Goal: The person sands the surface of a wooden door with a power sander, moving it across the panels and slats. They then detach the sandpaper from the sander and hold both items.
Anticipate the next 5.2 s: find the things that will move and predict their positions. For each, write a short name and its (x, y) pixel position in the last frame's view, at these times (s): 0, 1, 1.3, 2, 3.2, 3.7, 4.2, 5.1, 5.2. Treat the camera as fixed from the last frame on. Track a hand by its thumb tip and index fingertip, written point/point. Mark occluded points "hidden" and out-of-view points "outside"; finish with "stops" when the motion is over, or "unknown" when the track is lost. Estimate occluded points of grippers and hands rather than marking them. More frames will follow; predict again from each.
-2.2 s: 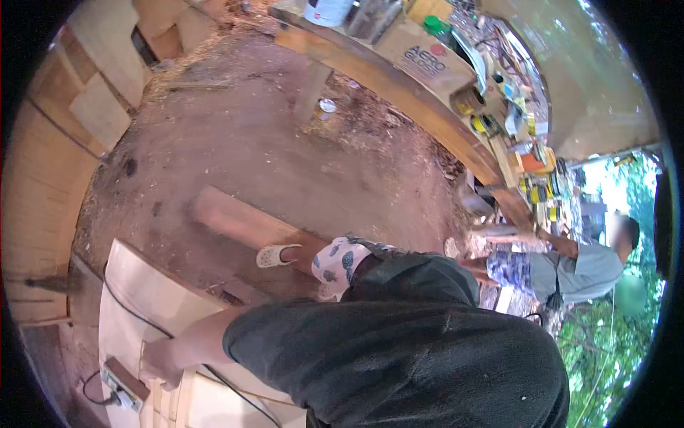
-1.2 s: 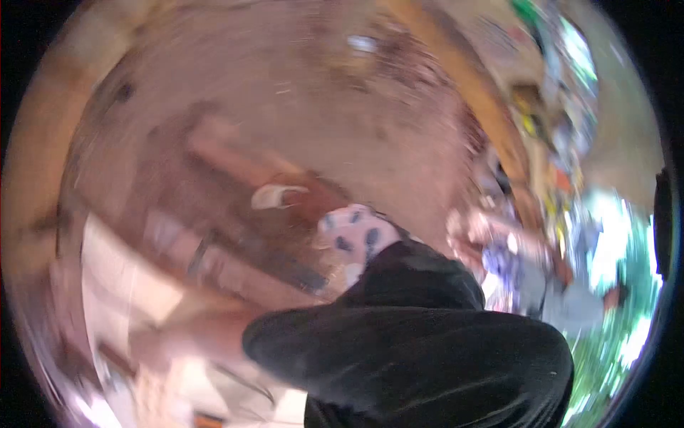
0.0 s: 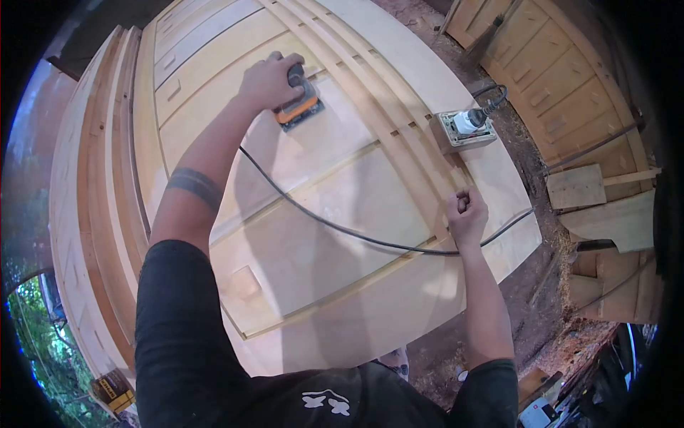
orange and gray power sander: (296, 98) (346, 129) (309, 87) (249, 141) (223, 136) (186, 163) (165, 190) (177, 183) (175, 184)
left hand: (300, 90)/(302, 63) (350, 114)/(356, 87) (317, 73)/(312, 49) (199, 318)/(192, 311) (189, 285)/(177, 281) stops
right hand: (452, 196)/(457, 200) (451, 195)/(457, 202) (451, 194)/(457, 203) (222, 137)/(235, 106) (209, 129)/(204, 106) (171, 163)/(163, 140) (149, 190)/(148, 173) (163, 183)/(154, 164) (162, 184)/(153, 166)

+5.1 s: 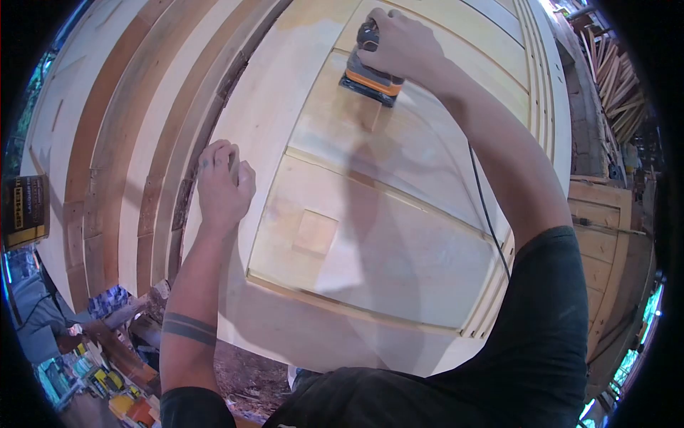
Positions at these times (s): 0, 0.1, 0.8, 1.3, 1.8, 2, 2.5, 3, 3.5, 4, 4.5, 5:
orange and gray power sander: (373, 71) (368, 68) (378, 74) (387, 76) (428, 97) (400, 78) (349, 62) (353, 55) (359, 42) (359, 42) (351, 60) (379, 72)
right hand: (365, 52)/(374, 25) (361, 51)/(369, 23) (371, 55)/(376, 25) (380, 58)/(387, 28) (428, 80)/(440, 50) (395, 61)/(406, 30) (341, 39)/(355, 21) (341, 32)/(355, 17) (348, 22)/(363, 5) (347, 25)/(361, 3) (338, 41)/(348, 12) (370, 56)/(375, 24)

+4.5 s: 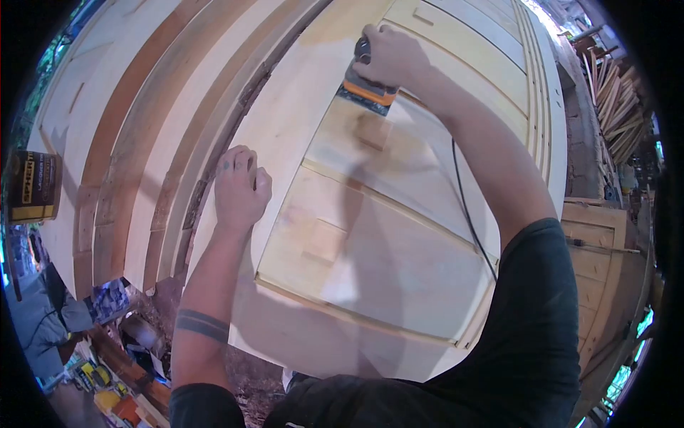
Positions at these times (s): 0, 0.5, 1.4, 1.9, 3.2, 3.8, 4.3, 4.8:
orange and gray power sander: (370, 81) (394, 95) (420, 144) (420, 142) (406, 168) (410, 164) (440, 140) (421, 197)
right hand: (360, 63)/(370, 35) (388, 79)/(394, 50) (418, 132)/(426, 101) (419, 127)/(428, 96) (408, 158)/(417, 123) (410, 154)/(419, 122) (442, 125)/(457, 100) (422, 195)/(432, 162)

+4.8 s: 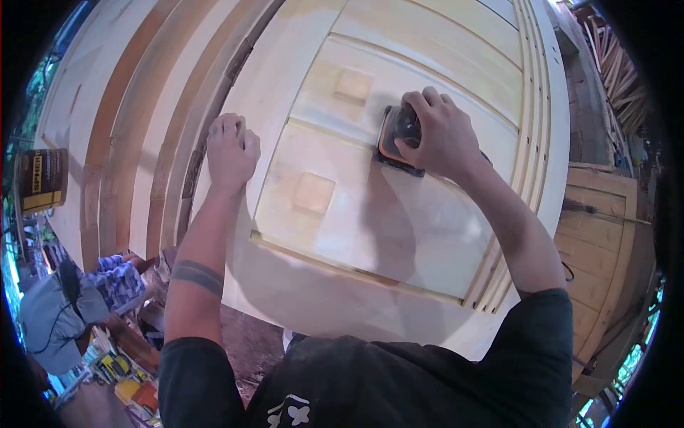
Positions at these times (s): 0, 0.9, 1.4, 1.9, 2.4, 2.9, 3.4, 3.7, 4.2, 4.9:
orange and gray power sander: (403, 139) (331, 127) (304, 119) (321, 127) (321, 129) (301, 125) (360, 136) (388, 138) (428, 135) (448, 121)
right hand: (404, 137)/(410, 104) (333, 125)/(334, 86) (297, 113)/(305, 83) (317, 117)/(323, 86) (323, 117)/(326, 83) (297, 109)/(299, 77) (365, 131)/(368, 93) (397, 136)/(400, 100) (433, 134)/(444, 100) (449, 115)/(461, 88)

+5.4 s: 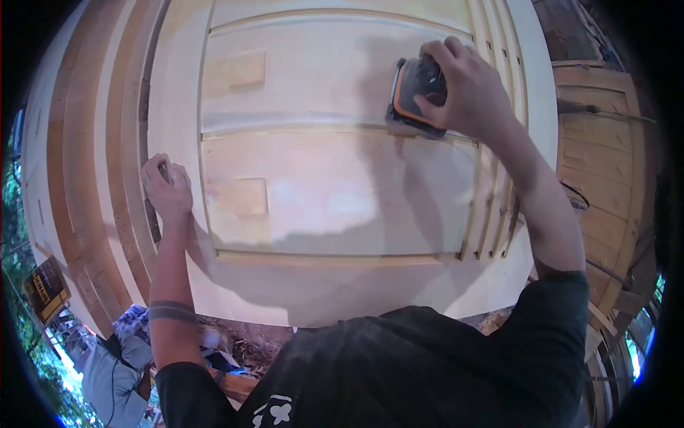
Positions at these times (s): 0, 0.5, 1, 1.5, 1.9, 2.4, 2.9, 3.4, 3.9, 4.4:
orange and gray power sander: (419, 98) (332, 151) (369, 198) (339, 214) (349, 207) (376, 199) (290, 205) (378, 193) (349, 216) (320, 234)
right hand: (421, 91)/(424, 53) (330, 154)/(330, 119) (380, 209)/(381, 172) (356, 223)/(346, 185) (361, 213)/(357, 178) (385, 206)/(383, 169) (299, 209)/(287, 181) (382, 193)/(383, 158) (362, 225)/(357, 196) (341, 241)/(327, 212)

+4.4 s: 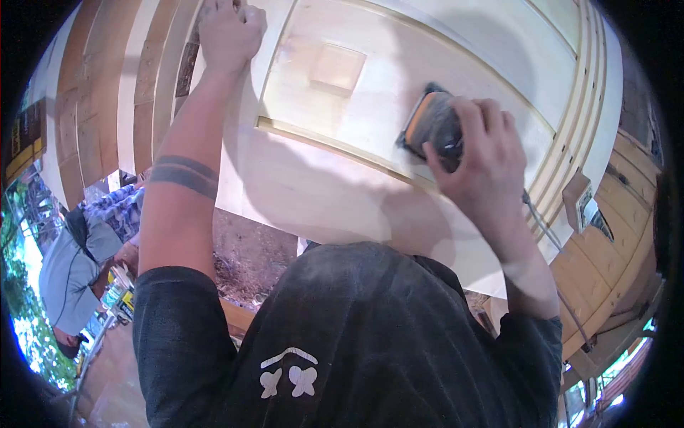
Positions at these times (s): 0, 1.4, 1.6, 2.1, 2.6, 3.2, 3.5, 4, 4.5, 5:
orange and gray power sander: (433, 128) (462, 126) (463, 155) (550, 197) (492, 124) (511, 173) (516, 143) (570, 84) (571, 52) (546, 47)
left hand: (246, 7)/(236, 2) (247, 7)/outside outside (552, 163)/(558, 99) (515, 118)/(520, 61) (530, 168)/(522, 131) (538, 134)/(518, 105) (583, 75)/(572, 43) (578, 39)/(561, 12) (550, 34)/(527, 17)
right hand: (447, 148)/(461, 106) (441, 113)/(473, 90) (438, 137)/(475, 120) (546, 266)/(565, 256) (467, 323)/(471, 323) (546, 280)/(547, 275) (553, 267)/(552, 265) (588, 212)/(586, 213) unknown

